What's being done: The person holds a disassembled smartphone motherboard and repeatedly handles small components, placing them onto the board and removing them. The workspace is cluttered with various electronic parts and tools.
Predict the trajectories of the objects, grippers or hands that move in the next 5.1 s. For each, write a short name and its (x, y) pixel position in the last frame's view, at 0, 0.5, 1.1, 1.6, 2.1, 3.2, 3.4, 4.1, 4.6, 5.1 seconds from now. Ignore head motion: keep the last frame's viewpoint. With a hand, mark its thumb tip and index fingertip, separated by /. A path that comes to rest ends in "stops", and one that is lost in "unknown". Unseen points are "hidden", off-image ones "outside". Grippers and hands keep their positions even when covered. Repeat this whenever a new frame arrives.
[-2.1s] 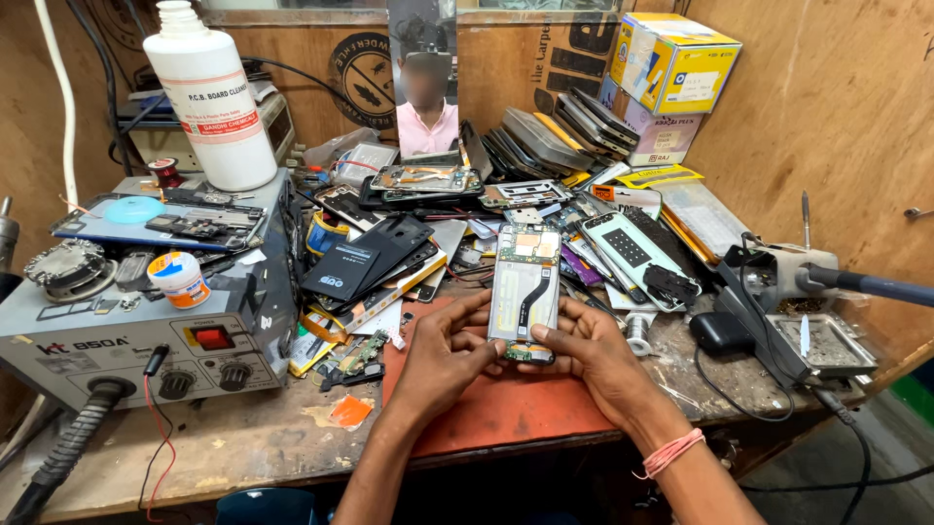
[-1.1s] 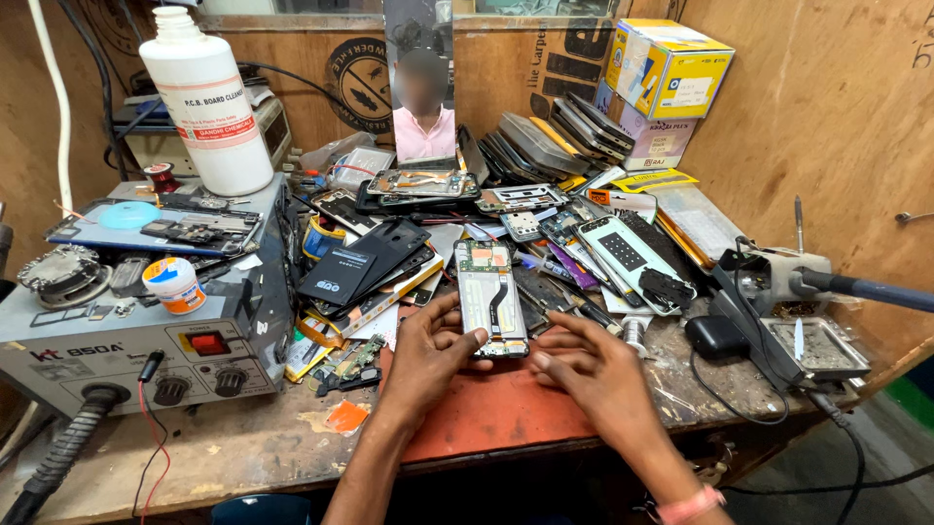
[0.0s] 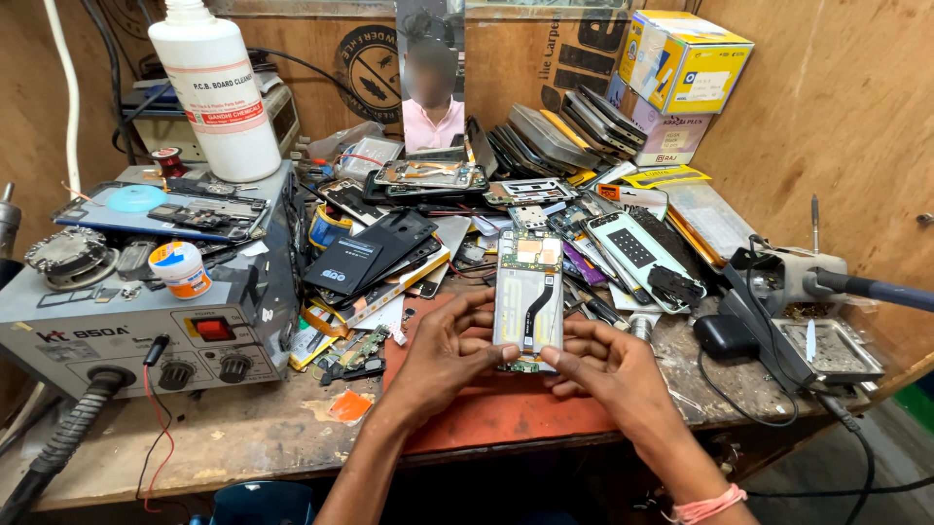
left hand: (513, 349)/(503, 290) (509, 344)/(496, 290) (509, 341)/(496, 291) (510, 340)/(495, 289) (504, 336)/(492, 289) (499, 336)/(494, 293) (499, 338)/(494, 293) (500, 331)/(498, 294) (499, 356)/(498, 293) (503, 357)/(498, 293)
right hand: (555, 355)/(555, 330) (544, 351)/(561, 305) (544, 345)/(545, 343) (541, 346)/(540, 345) (531, 353)/(553, 307) (526, 361)/(534, 333) (525, 364)/(533, 338) (528, 362)/(534, 345) (530, 366)/(540, 334) (531, 367)/(554, 333)

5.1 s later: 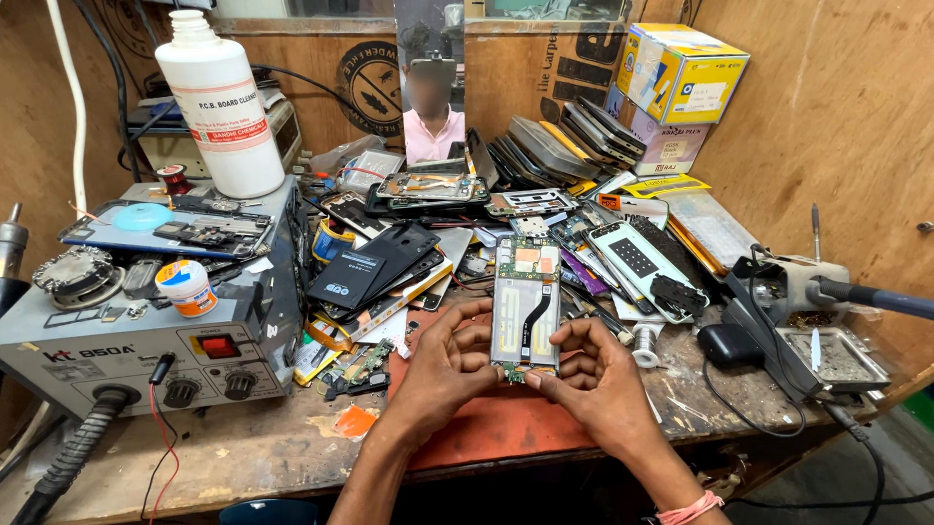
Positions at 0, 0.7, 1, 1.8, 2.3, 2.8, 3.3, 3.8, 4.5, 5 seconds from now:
disassembled smartphone with exposed circuit boards: (525, 305) (520, 303) (519, 306) (522, 307) (519, 311) (516, 312) (504, 309) stops
left hand: (504, 371)/(498, 307) (501, 369)/(492, 303) (500, 368)/(491, 303) (497, 362)/(493, 307) (503, 370)/(493, 309) (505, 377)/(501, 327) (493, 367)/(493, 321) (500, 368)/(495, 323) (504, 370)/(497, 324) (496, 365)/(494, 315)
right hand: (531, 380)/(555, 346) (535, 376)/(553, 320) (531, 378)/(540, 324) (526, 378)/(535, 334) (524, 380)/(532, 336) (520, 386)/(523, 341) (535, 378)/(524, 334) (529, 383)/(527, 337) (534, 369)/(529, 336) (537, 362)/(534, 328)

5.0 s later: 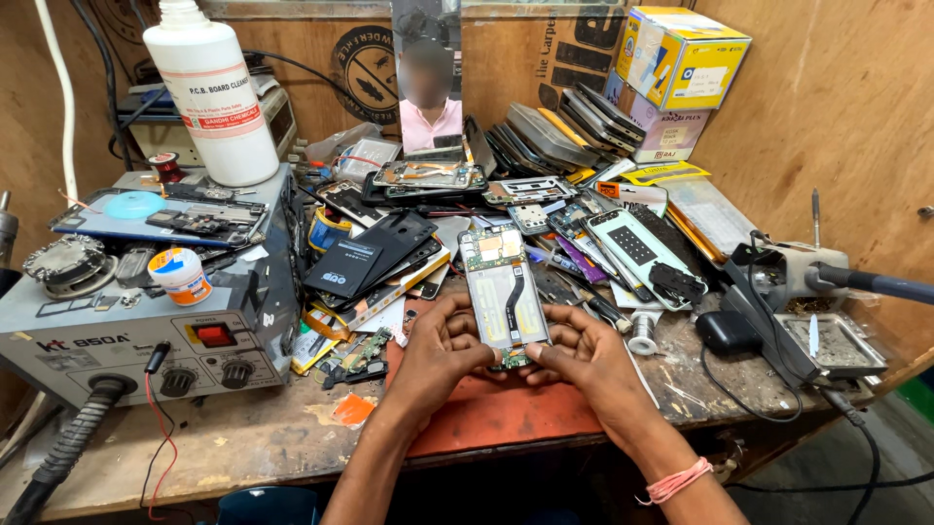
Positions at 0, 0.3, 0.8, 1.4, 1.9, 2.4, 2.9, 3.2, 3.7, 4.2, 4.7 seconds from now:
right hand: (535, 348)/(532, 315) (542, 347)/(533, 315) (531, 347)/(531, 321) (533, 341)/(531, 334) (528, 345)/(529, 337) (527, 347)/(525, 337) (525, 349)/(524, 338) (525, 350)/(523, 338) (528, 350)/(541, 304) (512, 355)/(524, 332) (509, 357)/(523, 332)

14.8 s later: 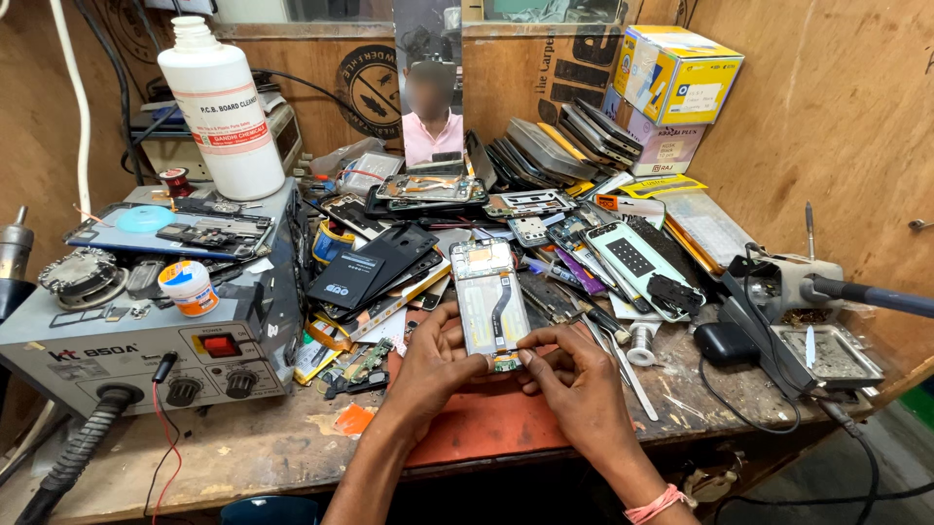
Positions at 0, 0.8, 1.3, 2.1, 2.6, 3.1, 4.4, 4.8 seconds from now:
disassembled smartphone with exposed circuit boards: (489, 306) (489, 300) (508, 304) stops
left hand: (486, 360)/(477, 307) (484, 360)/(473, 300) (504, 366)/(490, 296) (498, 368)/(493, 298) (505, 370)/(495, 301) (494, 368)/(492, 297) (488, 367)/(480, 291) (485, 364)/(483, 295)
right hand: (524, 358)/(521, 346) (517, 359)/(517, 344) (509, 367)/(509, 344) (509, 367)/(509, 345) (508, 367)/(510, 347) (509, 366)/(511, 344) (513, 377)/(516, 346) (511, 376)/(514, 343)

